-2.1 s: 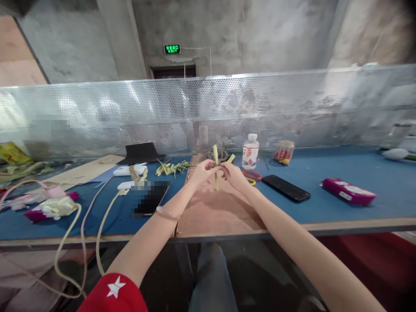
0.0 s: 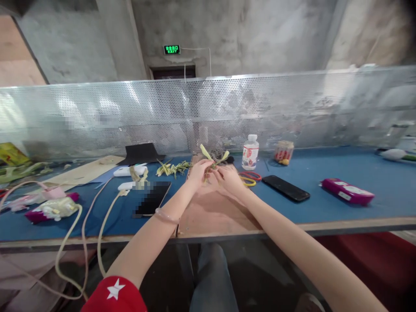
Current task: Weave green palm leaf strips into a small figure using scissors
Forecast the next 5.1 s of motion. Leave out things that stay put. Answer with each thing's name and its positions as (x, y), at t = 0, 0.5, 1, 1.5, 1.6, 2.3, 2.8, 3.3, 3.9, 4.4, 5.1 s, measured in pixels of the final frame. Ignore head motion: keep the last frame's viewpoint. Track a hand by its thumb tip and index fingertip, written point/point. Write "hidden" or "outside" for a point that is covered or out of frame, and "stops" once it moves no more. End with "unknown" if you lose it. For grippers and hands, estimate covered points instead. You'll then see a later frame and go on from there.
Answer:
woven green palm leaf strips: (214, 164) (215, 166) (216, 169) (216, 167) (217, 167) (223, 166) (227, 162) (222, 166) stops
left hand: (214, 161)/(214, 162) (216, 165)/(216, 165) (217, 172)/(218, 169) (217, 171)/(217, 161) (217, 171)/(217, 159) (219, 172)/(220, 159) (221, 169)/(225, 163) (224, 172)/(224, 165) (224, 171)/(223, 169) (220, 165)/(224, 167) (221, 166)/(220, 165)
right hand: (215, 172)/(216, 176) (215, 173)/(217, 183) (218, 181)/(222, 185) (219, 173)/(220, 172) (219, 171)/(220, 167) (219, 171)/(217, 170) (224, 166)/(222, 167) (226, 162)/(224, 166) (226, 162)/(230, 170) (243, 153)/(226, 162) (220, 170)/(219, 169)

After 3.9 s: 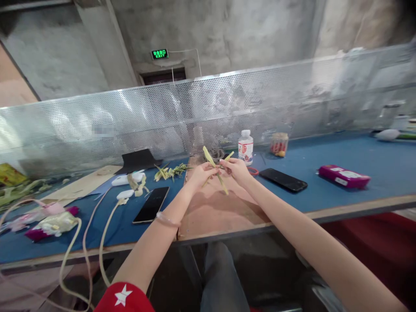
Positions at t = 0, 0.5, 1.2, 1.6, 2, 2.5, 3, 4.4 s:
right hand: (220, 161)/(226, 168) (237, 150)/(221, 161) (215, 169)/(215, 168) (213, 169)/(216, 172) (215, 168)/(215, 171) (218, 165)/(217, 168) (215, 172)/(216, 174) (217, 173)/(218, 173)

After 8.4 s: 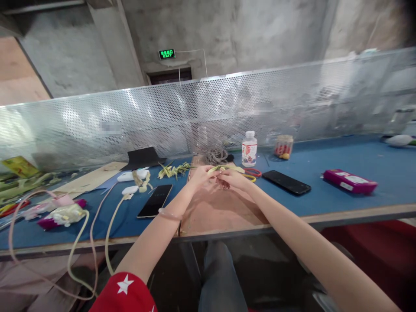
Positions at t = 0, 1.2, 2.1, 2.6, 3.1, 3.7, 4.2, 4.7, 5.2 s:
woven green palm leaf strips: (218, 169) (221, 172) (219, 173) (221, 171) (220, 170) (220, 172) (223, 169) (224, 176) (221, 171)

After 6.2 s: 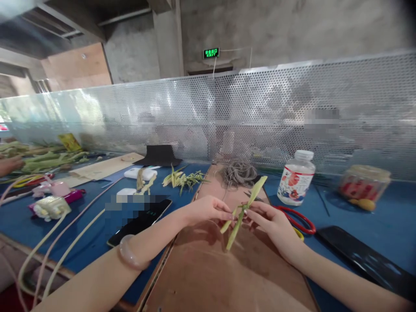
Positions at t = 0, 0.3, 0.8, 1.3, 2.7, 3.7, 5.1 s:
woven green palm leaf strips: (241, 211) (241, 209) (243, 211) (246, 212) (250, 212) (239, 211) (248, 222)
left hand: (236, 217)/(237, 220) (237, 222)/(236, 222) (242, 222)/(236, 216) (246, 222)/(240, 214) (253, 219)/(243, 217) (243, 212)/(230, 208) (251, 229)/(245, 220)
right hand: (246, 210)/(239, 204) (245, 213)/(240, 208) (246, 215)/(241, 213) (246, 222)/(241, 211) (253, 214)/(247, 222) (248, 238)/(236, 225) (262, 219)/(245, 203)

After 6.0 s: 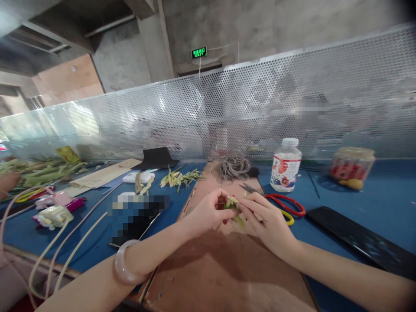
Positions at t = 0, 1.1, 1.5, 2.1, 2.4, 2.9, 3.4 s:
left hand: (240, 213)/(232, 206) (237, 213)/(232, 203) (235, 211)/(230, 200) (238, 218)/(237, 196) (237, 214)/(234, 197) (228, 192)/(229, 197) (221, 189)/(220, 193)
right hand: (243, 208)/(232, 204) (244, 212)/(235, 207) (241, 212)/(230, 206) (238, 205)/(236, 189) (237, 204)/(231, 189) (233, 215)/(227, 192) (233, 216)/(231, 190)

